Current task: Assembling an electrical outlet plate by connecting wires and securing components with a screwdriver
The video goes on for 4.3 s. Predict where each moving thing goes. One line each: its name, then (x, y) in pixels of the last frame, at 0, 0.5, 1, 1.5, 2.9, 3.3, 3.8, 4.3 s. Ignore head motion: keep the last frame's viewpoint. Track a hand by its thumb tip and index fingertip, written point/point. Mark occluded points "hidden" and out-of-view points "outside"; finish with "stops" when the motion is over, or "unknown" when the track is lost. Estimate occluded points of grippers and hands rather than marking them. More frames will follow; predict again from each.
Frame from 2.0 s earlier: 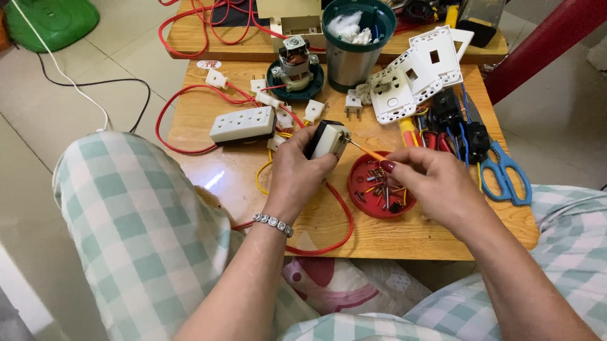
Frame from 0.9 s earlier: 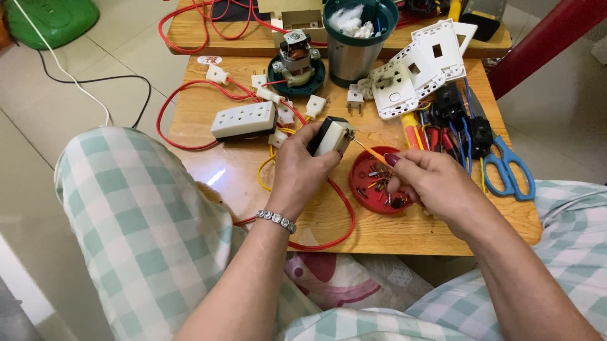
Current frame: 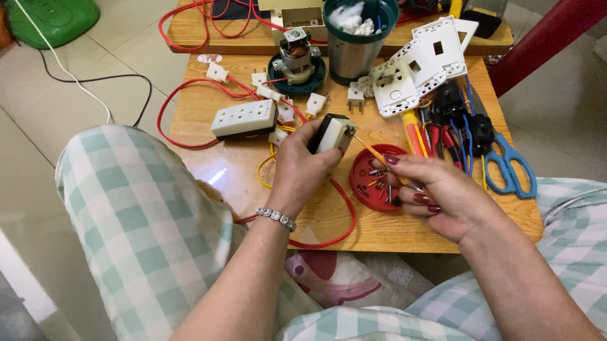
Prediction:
right hand: (397, 164)/(388, 162) (399, 164)/(384, 159) (395, 170)/(382, 156) (388, 184)/(376, 157) (384, 183)/(372, 157) (400, 171)/(387, 169) (392, 163)/(382, 156) (380, 179)/(369, 155)

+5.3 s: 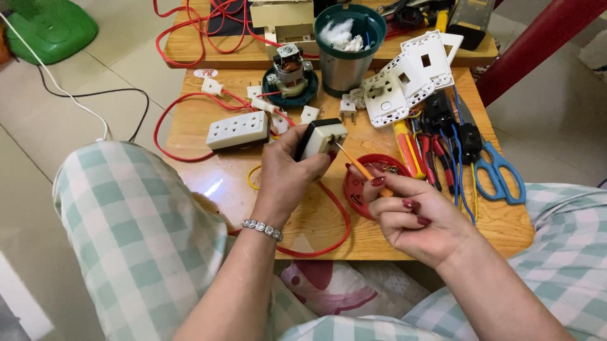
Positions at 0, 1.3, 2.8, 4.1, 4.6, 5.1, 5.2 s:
small orange screwdriver: (362, 170) (366, 167) (385, 162) (410, 157) (343, 169) (344, 156) (350, 157)
cream and black socket block with yellow wire: (321, 139) (322, 141) (312, 145) (377, 106) (298, 133) (314, 145) (322, 142)
left hand: (329, 159)/(324, 131) (329, 159)/(326, 132) (320, 147)/(306, 123) (357, 154)/(332, 124) (299, 129)/(285, 113) (340, 140)/(317, 115) (341, 143)/(323, 117)
right hand: (384, 174)/(373, 169) (390, 179)/(375, 169) (370, 169)/(367, 160) (415, 122)/(391, 129) (325, 130)/(332, 153) (339, 161)/(338, 160) (342, 165)/(343, 159)

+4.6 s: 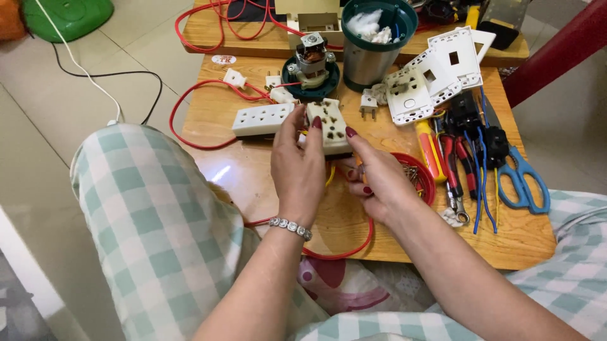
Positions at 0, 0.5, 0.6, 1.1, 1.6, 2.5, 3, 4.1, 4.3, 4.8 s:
small orange screwdriver: (360, 167) (361, 153) (367, 154) (400, 151) (393, 160) (496, 147) (506, 110) (461, 135) (515, 140) (516, 150)
cream and black socket block with yellow wire: (328, 127) (335, 144) (341, 142) (329, 132) (329, 129) (337, 127) (339, 142) stops
black module with long blue wires: (463, 109) (463, 109) (463, 109) (463, 109) (463, 109) (467, 109) (485, 96) (276, 95) stops
left hand: (318, 123)/(303, 106) (360, 137)/(335, 109) (360, 140)/(341, 111) (343, 154)/(351, 152) (339, 152)/(340, 135) (350, 151)/(354, 130) (363, 141)/(361, 126) (285, 139)/(255, 108) (279, 151)/(281, 113) (311, 138)/(305, 98)
right hand: (344, 126)/(349, 149) (357, 158)/(354, 157) (360, 163)/(359, 156) (395, 168)/(387, 159) (392, 175)/(388, 163) (475, 157)/(500, 156) (483, 127)/(476, 134) (452, 147)/(449, 142) (500, 148)/(505, 144) (490, 154)/(513, 164)

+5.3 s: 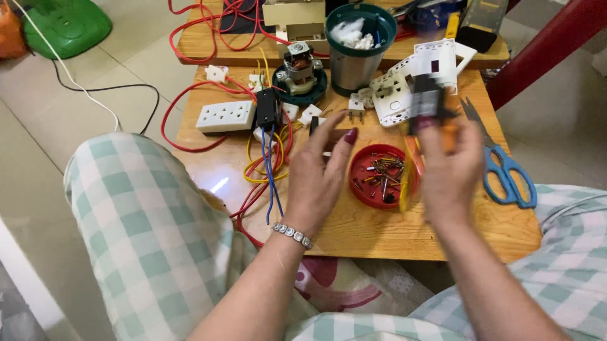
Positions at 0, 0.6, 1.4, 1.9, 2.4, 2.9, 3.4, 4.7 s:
small orange screwdriver: (448, 134) (404, 113) (421, 110) (436, 95) (458, 104) (363, 170) (386, 145) (386, 142)
cream and black socket block with yellow wire: (320, 135) (320, 135) (320, 135) (311, 125) (306, 142) stops
black module with label and yellow wires: (427, 106) (311, 114) (290, 103) (285, 112) stops
white outlet plate with socket and switch: (392, 98) (392, 98) (392, 98) (400, 96) (413, 99) (329, 141) (342, 150) (358, 170)
left hand: (353, 133)/(345, 109) (311, 140)/(299, 126) (300, 138)/(296, 106) (320, 152)/(323, 121) (339, 141)/(331, 114) (312, 121)/(331, 116) (320, 132)/(341, 134) (339, 142)/(349, 159)
right hand: (421, 120)/(435, 122) (385, 121)/(386, 114) (414, 112)/(435, 110) (430, 112)/(436, 108) (447, 113)/(449, 115) (358, 180)/(361, 166) (378, 154)/(381, 164) (378, 153)/(378, 160)

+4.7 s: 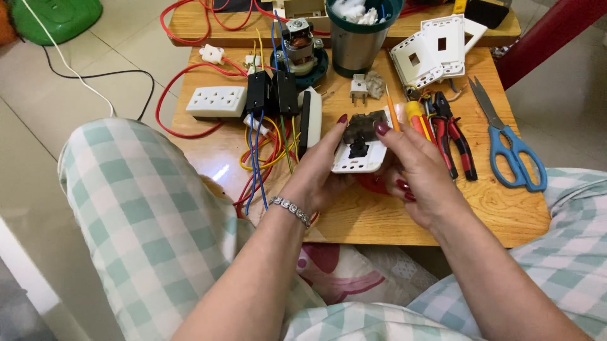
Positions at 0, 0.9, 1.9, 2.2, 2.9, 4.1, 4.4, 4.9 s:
small orange screwdriver: (393, 114) (399, 140) (383, 170) (386, 172) (391, 175) (381, 167) (384, 172) (389, 171)
white outlet plate with socket and switch: (364, 142) (378, 129) (370, 134) (369, 131) (369, 131) (370, 133) stops
left hand: (343, 117)/(353, 137) (350, 128)/(352, 132) (342, 134)/(346, 138) (341, 132)/(346, 132) (342, 132)/(348, 129) (342, 136)/(348, 130) (339, 139)/(345, 135) (340, 139)/(340, 124)
right hand: (384, 124)/(383, 133) (409, 168)/(405, 152) (396, 178)/(384, 164) (397, 173)/(384, 163) (400, 174)/(388, 164) (399, 185)/(386, 169) (391, 183)/(383, 167) (393, 185)/(382, 164)

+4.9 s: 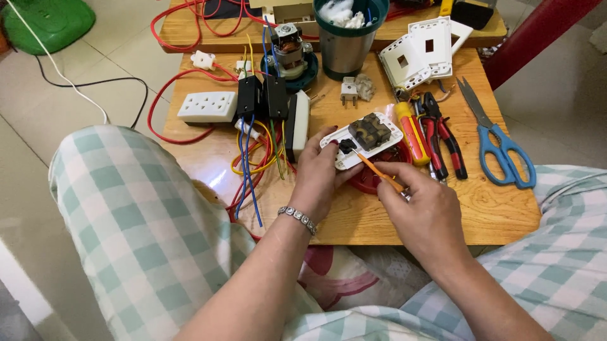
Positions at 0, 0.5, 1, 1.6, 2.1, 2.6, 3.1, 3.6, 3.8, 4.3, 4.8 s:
small orange screwdriver: (381, 174) (384, 171) (373, 166) (375, 173) (375, 172) (371, 167) (373, 167) (371, 166) (372, 165) (383, 167) (379, 169)

